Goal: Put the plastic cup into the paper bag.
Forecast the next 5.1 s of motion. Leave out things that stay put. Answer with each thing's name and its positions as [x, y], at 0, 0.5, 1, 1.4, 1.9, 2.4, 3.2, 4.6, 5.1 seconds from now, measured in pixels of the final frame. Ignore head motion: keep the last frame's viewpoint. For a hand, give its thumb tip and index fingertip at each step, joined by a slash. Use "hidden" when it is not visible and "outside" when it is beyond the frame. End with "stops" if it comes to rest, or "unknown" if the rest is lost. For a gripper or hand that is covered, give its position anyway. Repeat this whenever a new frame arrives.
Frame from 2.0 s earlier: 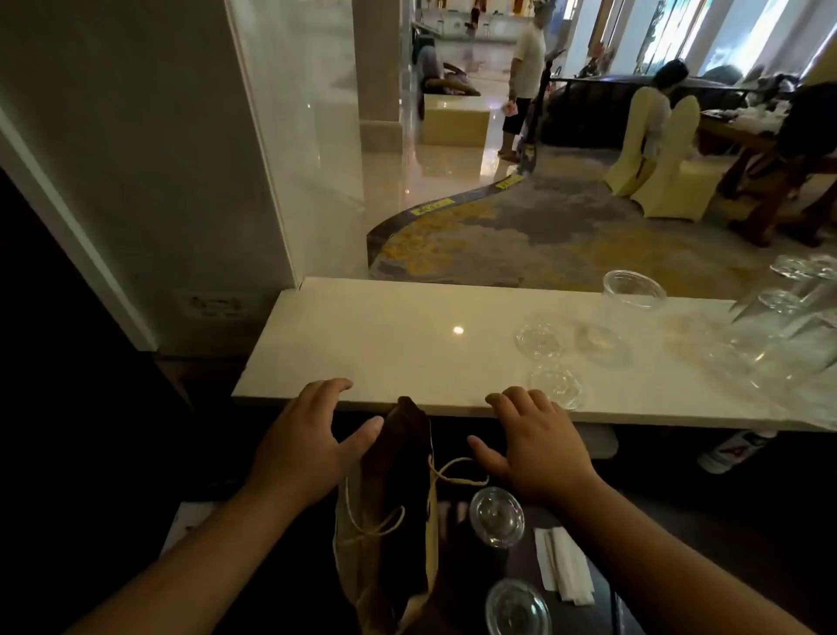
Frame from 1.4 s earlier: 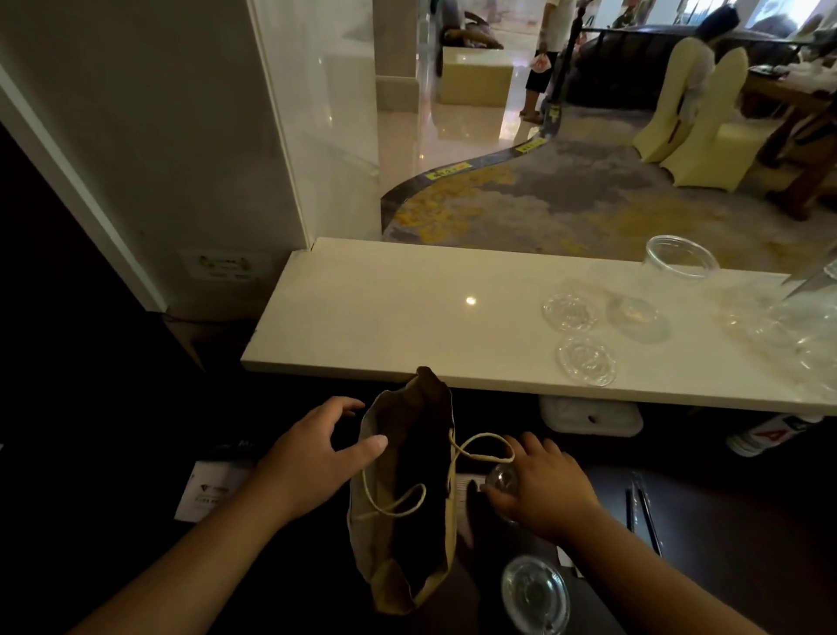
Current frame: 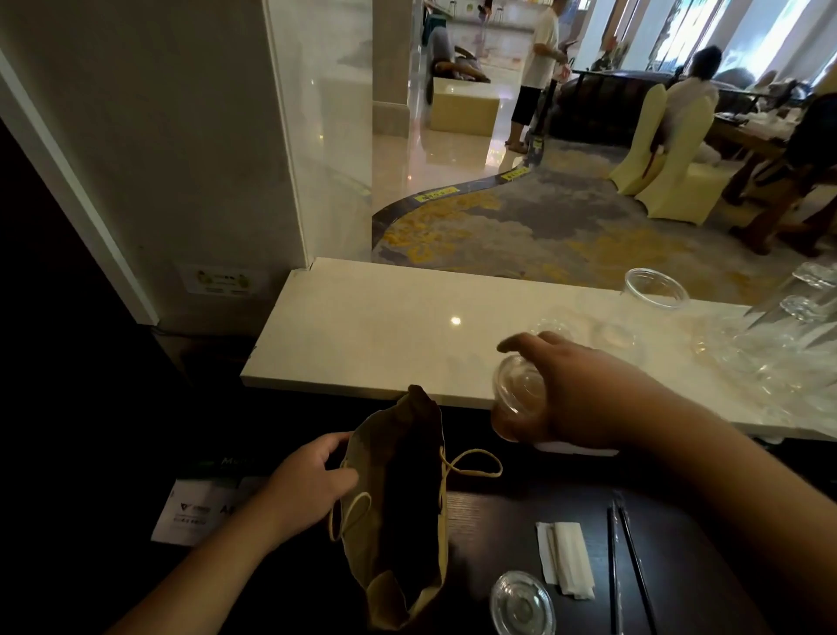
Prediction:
brown paper bag: [396, 511] [388, 532] [391, 531] [378, 527] [383, 524] [393, 511] [399, 512] [391, 526] [397, 503]
clear lidded plastic cup: [521, 389] [386, 437] hidden hidden hidden [391, 483] stops
clear lidded plastic cup: [522, 605] [522, 605] [522, 605] [522, 605] [522, 605] [522, 605] [510, 588] [377, 515] hidden
left hand: [357, 471]/[365, 437] [347, 474]/[359, 440] [347, 479]/[366, 445] [345, 478]/[363, 441] [342, 482]/[364, 446] [352, 501]/[362, 463] [370, 498]/[365, 458] [356, 485]/[364, 450] [359, 488]/[366, 446]
right hand: [497, 429]/[495, 344] [392, 478]/[376, 397] [390, 480]/[391, 463] [382, 491]/[385, 469] [382, 481]/[383, 470] [495, 423]/[502, 433] [511, 628]/[512, 539] [393, 547]/[380, 483] [372, 523]/[385, 476]

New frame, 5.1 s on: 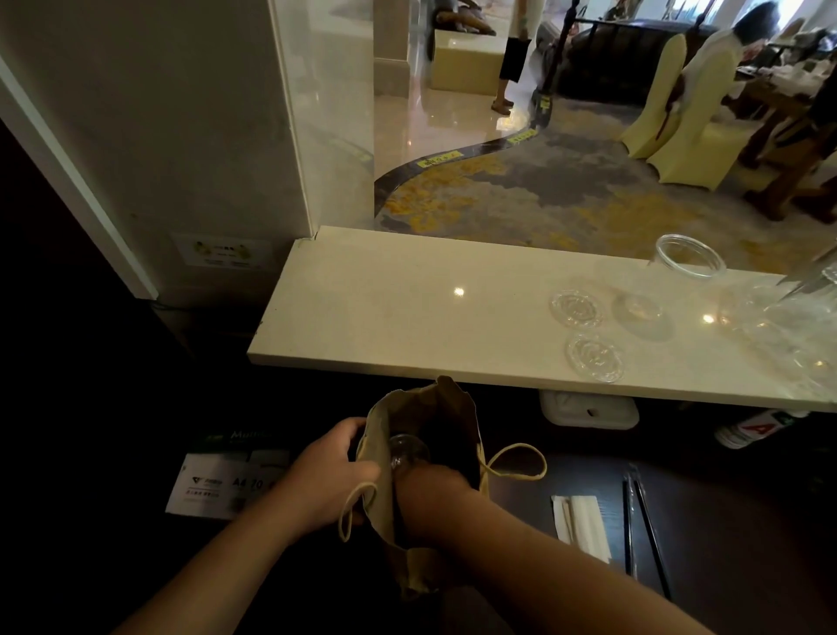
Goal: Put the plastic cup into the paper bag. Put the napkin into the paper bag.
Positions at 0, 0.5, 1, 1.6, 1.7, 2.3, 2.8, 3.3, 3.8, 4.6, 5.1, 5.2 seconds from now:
brown paper bag: [418, 484] [421, 486] [419, 491] [419, 507] [421, 506] [424, 491] [424, 491] [422, 490] [422, 490] [414, 509] [418, 497] [417, 498]
folded white napkin: [582, 526] [582, 526] [582, 526] [582, 526] [582, 526] [582, 526] [566, 516] [541, 521] [532, 463] [389, 426] [395, 493] [396, 504]
left hand: [379, 470]/[384, 426] [375, 475]/[387, 433] [376, 478]/[387, 436] [381, 473]/[385, 431] [385, 479]/[384, 437] [389, 477]/[395, 440] [390, 478]/[395, 438] [387, 476]/[397, 443] [392, 480]/[390, 441] [388, 478]/[384, 434] [384, 473]/[386, 428] [384, 473]/[386, 427]
right hand: [390, 502]/[401, 453] [400, 508]/[402, 460] [397, 512]/[396, 466] [403, 490]/[401, 480] [404, 453]/[407, 452] [578, 480]/[587, 486] [561, 533]/[573, 523] [538, 544]/[550, 524] [532, 482]/[543, 483] [400, 457]/[402, 431] [399, 471]/[402, 464] [399, 480]/[401, 468]

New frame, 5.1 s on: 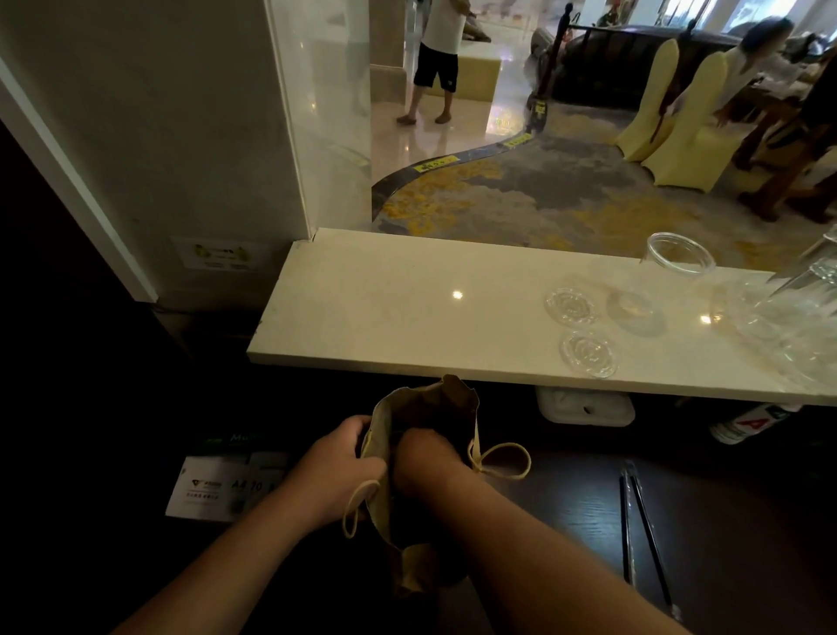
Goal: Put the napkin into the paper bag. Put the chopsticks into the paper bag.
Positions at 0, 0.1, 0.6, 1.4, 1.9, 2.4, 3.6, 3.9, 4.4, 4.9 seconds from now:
wrapped black chopstick: [651, 539] [651, 539] [651, 539] [517, 479] [507, 485] [515, 452] [422, 406] [415, 429] [405, 463] [396, 494]
wrapped black chopstick: [626, 529] [626, 529] [626, 529] [531, 482] [538, 494] stops
right hand: [398, 467]/[401, 461] [398, 476]/[399, 465] [549, 405]/[562, 430] [499, 538]/[515, 489] [529, 497]/[522, 493] [523, 496]/[526, 481] [415, 398]/[417, 374] [394, 472]/[403, 448] [400, 472]/[401, 465] [480, 352]/[490, 374]

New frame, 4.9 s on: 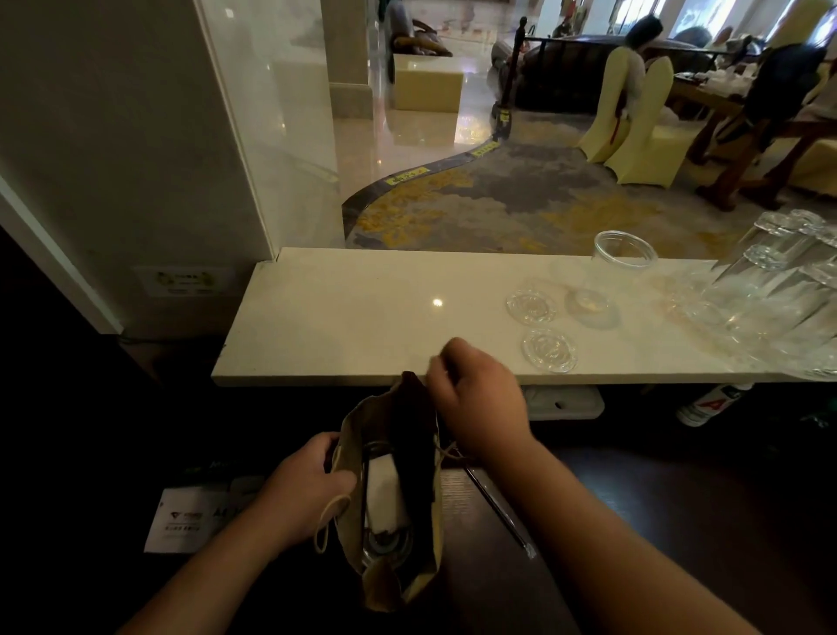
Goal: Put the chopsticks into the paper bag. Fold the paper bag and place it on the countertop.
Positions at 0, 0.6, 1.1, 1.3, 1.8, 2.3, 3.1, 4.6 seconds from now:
wrapped black chopstick: [498, 508] [484, 489] [490, 479] [492, 434] [478, 324] [376, 432] hidden hidden
left hand: [352, 480]/[354, 446] [357, 478]/[360, 447] [350, 477]/[355, 446] [354, 477]/[356, 448] [361, 475]/[360, 444] [370, 475]/[365, 445] [361, 469]/[359, 440] [404, 443]/[400, 445]
right hand: [434, 358]/[446, 378] [495, 492]/[499, 486] [491, 501]/[499, 491] [491, 477]/[498, 464] [463, 341]/[472, 345] [374, 428]/[377, 410] [383, 517]/[377, 468] [382, 407]/[388, 434]

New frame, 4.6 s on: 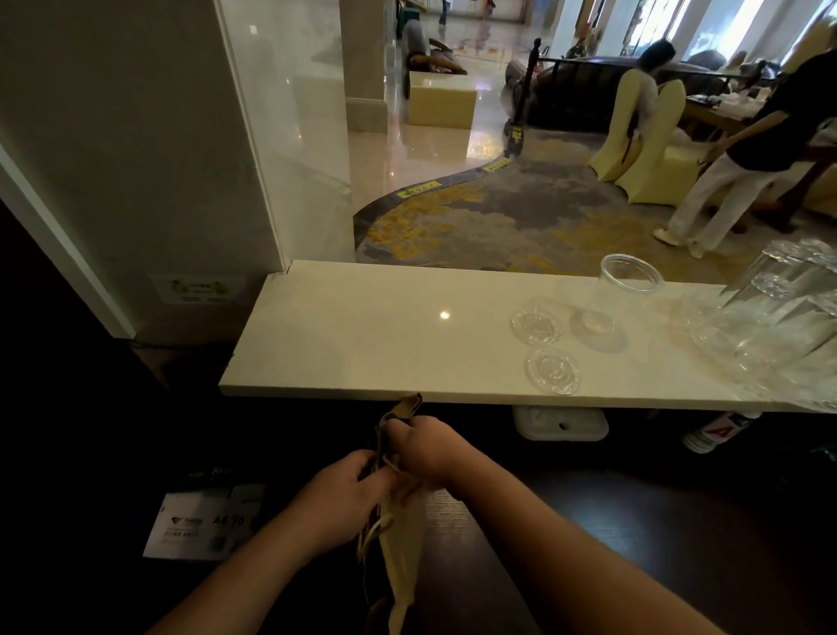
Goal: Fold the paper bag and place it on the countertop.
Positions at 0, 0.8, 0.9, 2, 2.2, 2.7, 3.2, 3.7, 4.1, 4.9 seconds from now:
brown paper bag: [396, 524] [386, 515] [391, 507] [404, 502] [401, 502] [400, 505] [403, 496] [417, 455] [431, 429] [466, 327]
left hand: [404, 460]/[400, 462] [336, 486]/[341, 494] [345, 469]/[348, 472] [348, 486]/[351, 476] [355, 506]/[351, 477] [335, 472]/[330, 462] [318, 460]/[318, 470] [329, 405]/[327, 410] [336, 364]/[331, 372] [350, 252]/[339, 264]
right hand: [384, 423]/[389, 450] [430, 427]/[421, 442] [442, 428]/[434, 448] [458, 497]/[452, 465] [454, 509]/[452, 473] [476, 485]/[476, 454] [504, 469]/[499, 471] [524, 419]/[509, 413] [549, 382]/[533, 380] [610, 275]/[594, 283]

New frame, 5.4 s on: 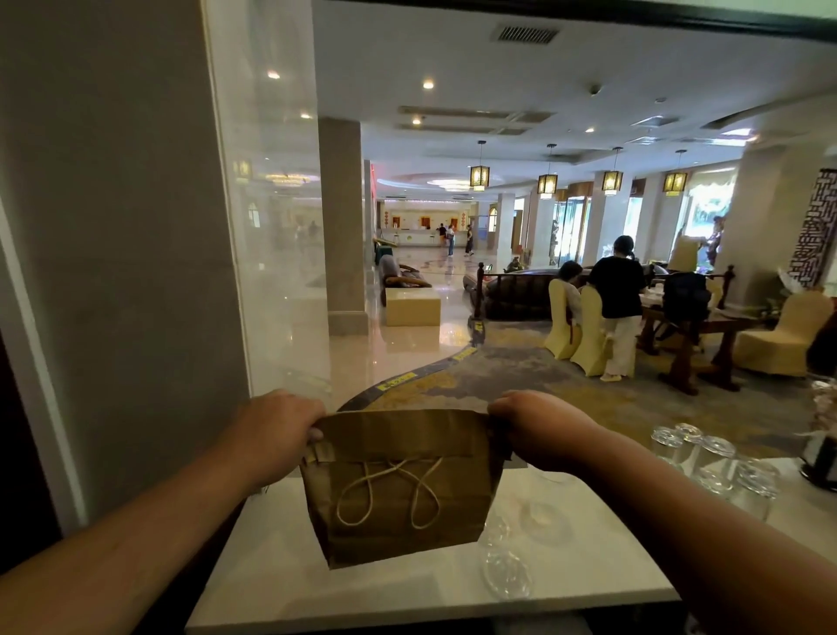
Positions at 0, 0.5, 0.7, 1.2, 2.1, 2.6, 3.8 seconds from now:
brown paper bag: [402, 484] [392, 442] [389, 439] [376, 445] [363, 466] [365, 471] [368, 480]
left hand: [323, 427]/[317, 436] [314, 386]/[313, 395] [313, 381]/[312, 391] [309, 398]/[305, 406] [304, 424]/[297, 433] [304, 436]/[296, 444] [330, 445]/[326, 410]
right hand: [500, 428]/[492, 433] [487, 391]/[479, 393] [481, 387]/[473, 388] [460, 399]/[453, 403] [439, 424]/[436, 431] [441, 431]/[434, 440] [415, 438]/[418, 408]

